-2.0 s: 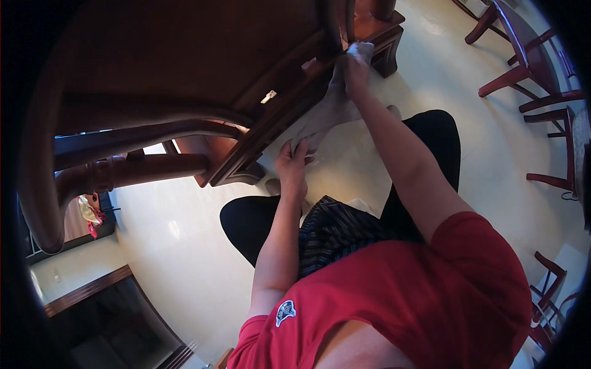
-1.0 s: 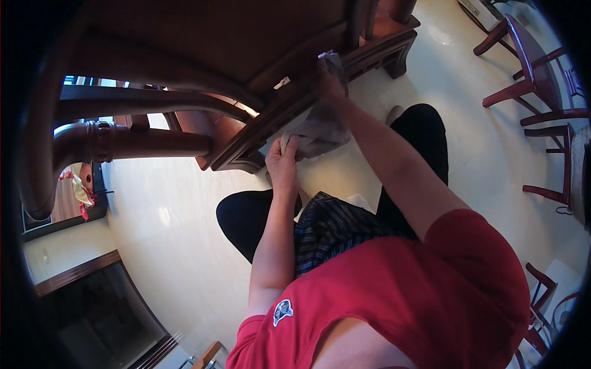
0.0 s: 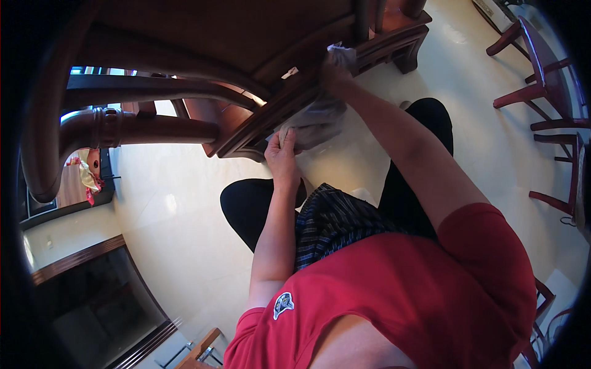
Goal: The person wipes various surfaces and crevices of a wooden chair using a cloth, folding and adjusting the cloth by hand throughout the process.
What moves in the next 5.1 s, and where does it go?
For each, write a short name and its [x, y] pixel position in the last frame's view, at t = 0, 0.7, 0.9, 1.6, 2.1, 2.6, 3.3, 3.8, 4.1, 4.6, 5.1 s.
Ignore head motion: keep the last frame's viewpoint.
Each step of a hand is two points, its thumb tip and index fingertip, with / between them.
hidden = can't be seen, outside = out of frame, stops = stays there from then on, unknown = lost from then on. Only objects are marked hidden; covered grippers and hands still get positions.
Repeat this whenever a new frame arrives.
grey-beige cleaning cloth: [319, 118] [304, 104] [310, 96] [325, 117] [327, 102] [334, 79] [329, 76] [329, 80] [335, 78] [338, 79] [346, 78]
left hand: [294, 128]/[297, 128] [282, 114]/[270, 114] [329, 118]/[301, 98] [308, 105]/[307, 99] [302, 97]/[300, 94] [317, 74]/[314, 76] [308, 71]/[299, 73] [312, 76]/[303, 78] [323, 77]/[320, 81] [321, 72]/[321, 74] [321, 83]/[313, 76]
right hand: [326, 75]/[330, 54] [330, 67]/[323, 58] [327, 88]/[317, 75] [332, 91]/[339, 95] [345, 80]/[343, 79] [341, 45]/[348, 45] [345, 42]/[353, 43] [345, 43]/[351, 42] [342, 42]/[350, 41] [340, 44]/[348, 42] [340, 48]/[336, 46]

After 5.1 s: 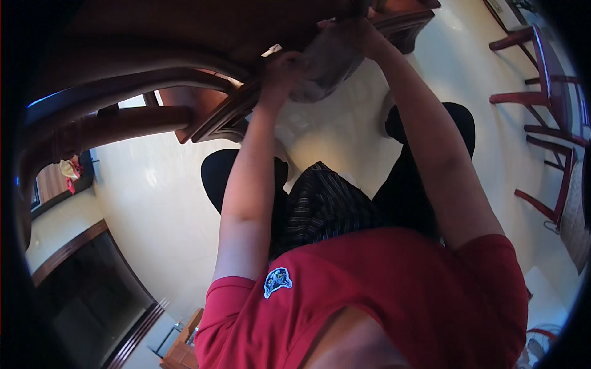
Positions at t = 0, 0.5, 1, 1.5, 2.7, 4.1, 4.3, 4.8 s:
grey-beige cleaning cloth: [328, 63] [328, 98] [312, 123] [330, 83] [333, 128] [292, 69] [292, 69] [312, 68]
left hand: [300, 70]/[291, 61] [266, 92]/[256, 67] [281, 74]/[263, 52] [318, 124]/[311, 110] [310, 115]/[294, 83] [264, 57]/[263, 53] [260, 63]/[260, 56] [281, 73]/[283, 67]
right hand: [323, 30]/[318, 27] [367, 46]/[368, 38] [304, 93]/[293, 86] [363, 28]/[335, 24] [323, 119]/[317, 108] [325, 39]/[321, 37] [333, 40]/[335, 39] [339, 25]/[346, 20]

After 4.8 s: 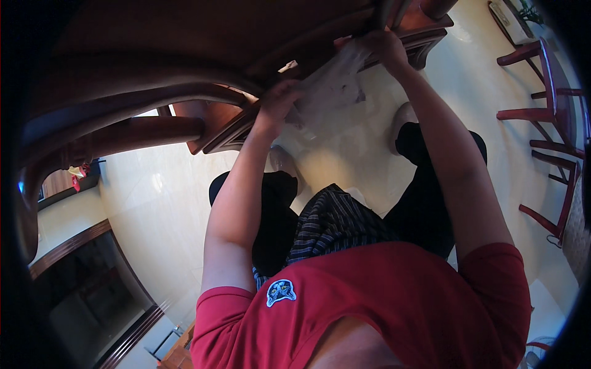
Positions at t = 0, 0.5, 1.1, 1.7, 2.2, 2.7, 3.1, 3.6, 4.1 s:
grey-beige cleaning cloth: [331, 87] [322, 90] [320, 90] [315, 78] [328, 79] [323, 80] [322, 84] [322, 84] [305, 96]
left hand: [299, 91]/[300, 84] [288, 83]/[290, 83] [292, 89]/[285, 93] [279, 85]/[273, 86] [291, 89]/[292, 87] [291, 85]/[288, 84] [289, 87]/[287, 88] [294, 88]/[289, 92] [271, 98]/[276, 104]
right hand: [358, 42]/[365, 36] [343, 40]/[355, 39] [343, 39]/[349, 38] [333, 43]/[348, 35] [338, 47]/[354, 37] [339, 43]/[351, 38] [342, 42]/[351, 39] [345, 41]/[352, 39] [334, 45]/[344, 45]

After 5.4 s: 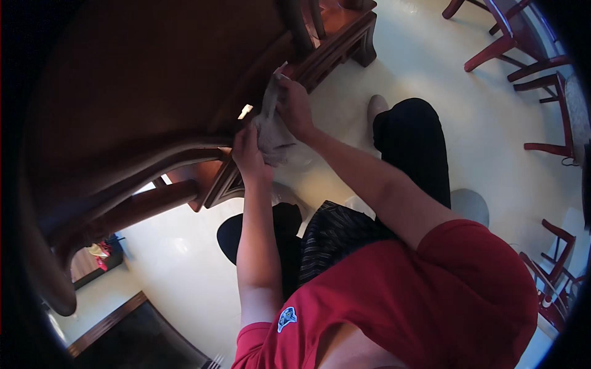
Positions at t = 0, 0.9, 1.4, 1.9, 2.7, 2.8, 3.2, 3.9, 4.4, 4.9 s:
grey-beige cleaning cloth: [272, 125] [365, 61] [319, 68] [360, 43] [375, 44] [373, 38] [346, 55] [276, 126] [292, 124] [290, 103]
left hand: [251, 124]/[256, 122] [309, 124]/[304, 115] [292, 122]/[293, 116] [285, 128]/[286, 123] [267, 133]/[269, 126] [270, 132]/[272, 124] [268, 135]/[270, 128] [252, 145]/[253, 139] [259, 166]/[261, 161] [238, 193]/[240, 188]
right hand: [278, 100]/[280, 84] [346, 39]/[354, 36] [338, 59]/[344, 58] [347, 45]/[354, 46] [385, 25]/[378, 20] [379, 26]/[372, 21] [355, 46]/[349, 43] [287, 116]/[288, 118] [311, 77]/[299, 75] [282, 83]/[271, 81]

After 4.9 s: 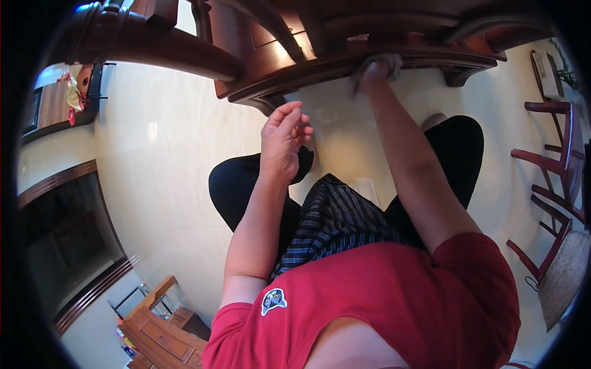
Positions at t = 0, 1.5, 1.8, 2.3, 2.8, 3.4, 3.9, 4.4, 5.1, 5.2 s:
grey-beige cleaning cloth: [379, 65] [255, 119] [295, 114] [350, 123] [353, 123] [352, 116] [323, 117] [293, 115] [275, 115] [282, 116]
left hand: [297, 107]/[300, 102] [191, 82]/[195, 78] [259, 80]/[265, 77] [302, 127]/[307, 116] [313, 81]/[310, 83] [311, 75]/[311, 82] [280, 86]/[281, 87] [248, 96]/[247, 95] [230, 96]/[235, 92] [257, 91]/[261, 87]
right hand: [387, 43]/[377, 34] [263, 96]/[247, 96] [290, 83]/[260, 78] [377, 102]/[359, 102] [365, 124]/[355, 118] [358, 119]/[353, 111] [331, 121]/[324, 116] [301, 132]/[288, 122] [275, 126]/[272, 124] [284, 126]/[280, 125]

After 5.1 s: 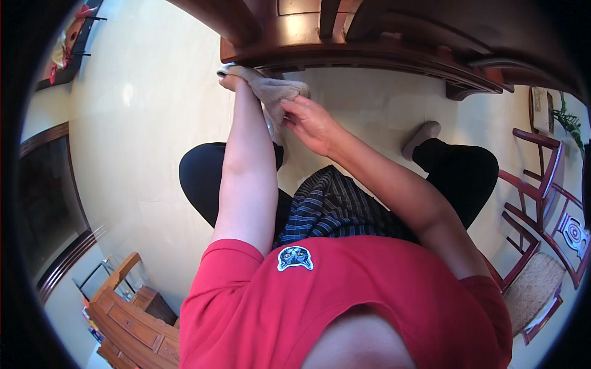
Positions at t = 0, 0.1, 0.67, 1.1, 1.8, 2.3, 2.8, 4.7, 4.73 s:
grey-beige cleaning cloth: [272, 92] [279, 94] [337, 94] [306, 95] [330, 79] [337, 86] [278, 81] [457, 79] [457, 81]
left hand: [222, 65]/[227, 60] [252, 63]/[257, 60] [275, 71]/[278, 65] [269, 74]/[275, 64] [307, 57]/[310, 56] [324, 75]/[323, 58] [268, 75]/[245, 55] [356, 102]/[356, 95] [359, 104]/[359, 98]
right hand: [280, 104]/[276, 101] [289, 106]/[284, 104] [365, 112]/[357, 111] [337, 113]/[330, 115] [353, 108]/[345, 107] [350, 100]/[345, 102] [290, 97]/[290, 105] [473, 86]/[471, 84] [472, 83]/[471, 83]

